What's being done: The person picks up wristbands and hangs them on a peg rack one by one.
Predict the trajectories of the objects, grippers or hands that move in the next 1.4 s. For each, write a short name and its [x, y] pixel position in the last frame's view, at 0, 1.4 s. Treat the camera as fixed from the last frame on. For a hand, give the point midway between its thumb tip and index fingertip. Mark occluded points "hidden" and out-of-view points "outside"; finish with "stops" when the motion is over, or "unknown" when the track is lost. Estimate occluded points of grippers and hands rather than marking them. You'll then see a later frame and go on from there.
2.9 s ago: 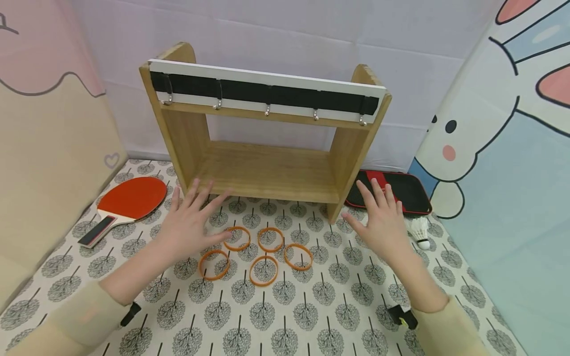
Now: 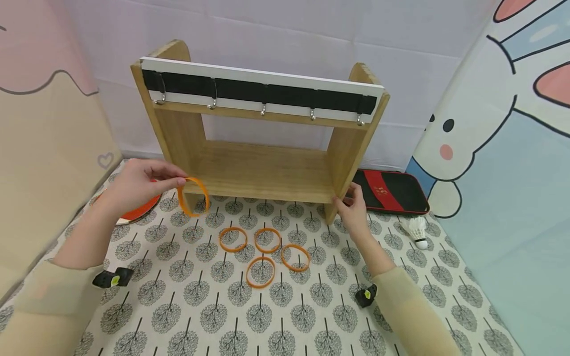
orange wristband: [193, 197] [169, 120]
left hand: [184, 182] [146, 111]

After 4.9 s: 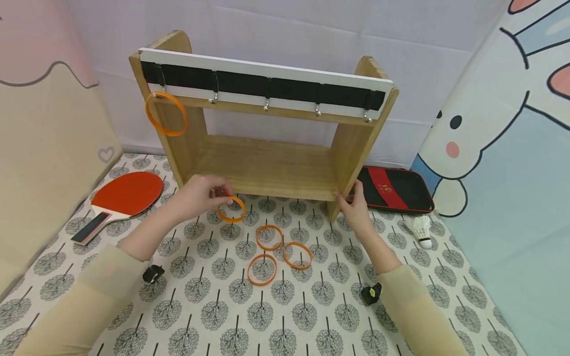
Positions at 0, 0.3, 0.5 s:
orange wristband: [232, 209] [230, 188] [226, 173]
left hand: [230, 201] [225, 178] [220, 160]

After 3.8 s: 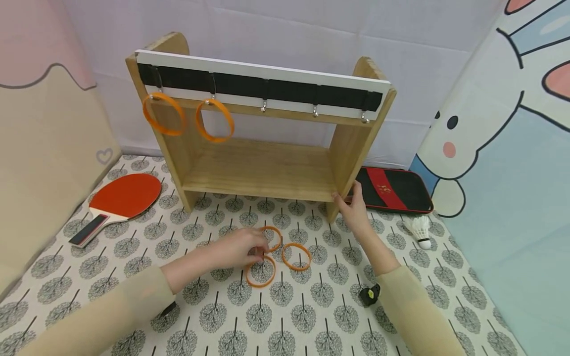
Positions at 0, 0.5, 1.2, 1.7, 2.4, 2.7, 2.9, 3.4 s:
orange wristband: [260, 271] [260, 272] [256, 263] [264, 236] [272, 186] [265, 153] [260, 132] [259, 121]
left hand: [264, 258] [262, 261] [261, 251] [262, 223] [256, 173] [244, 148] [238, 130] [241, 126]

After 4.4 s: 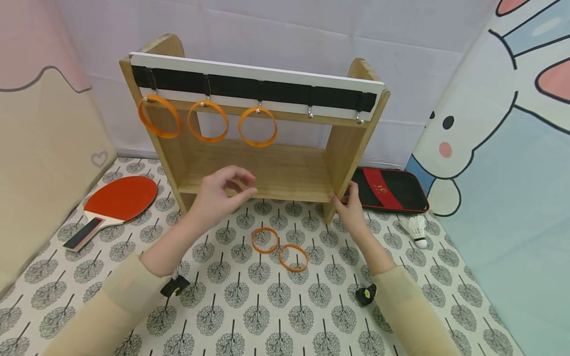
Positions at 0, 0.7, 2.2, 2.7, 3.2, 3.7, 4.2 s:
orange wristband: [265, 240] [265, 240] [264, 234] [269, 220] [276, 207] [292, 174] [303, 128]
left hand: [253, 186] [259, 243] [258, 240] [264, 223] [271, 203] [281, 163] [283, 125]

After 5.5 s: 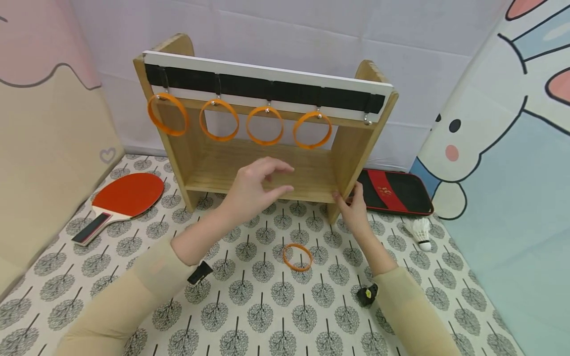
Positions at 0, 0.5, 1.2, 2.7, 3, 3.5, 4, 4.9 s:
orange wristband: [297, 257] [297, 257] [298, 257] [300, 241] [308, 224] [321, 203] [352, 159] [357, 131]
left hand: [291, 180] [290, 237] [287, 268] [297, 244] [305, 227] [316, 199] [337, 158] [342, 141]

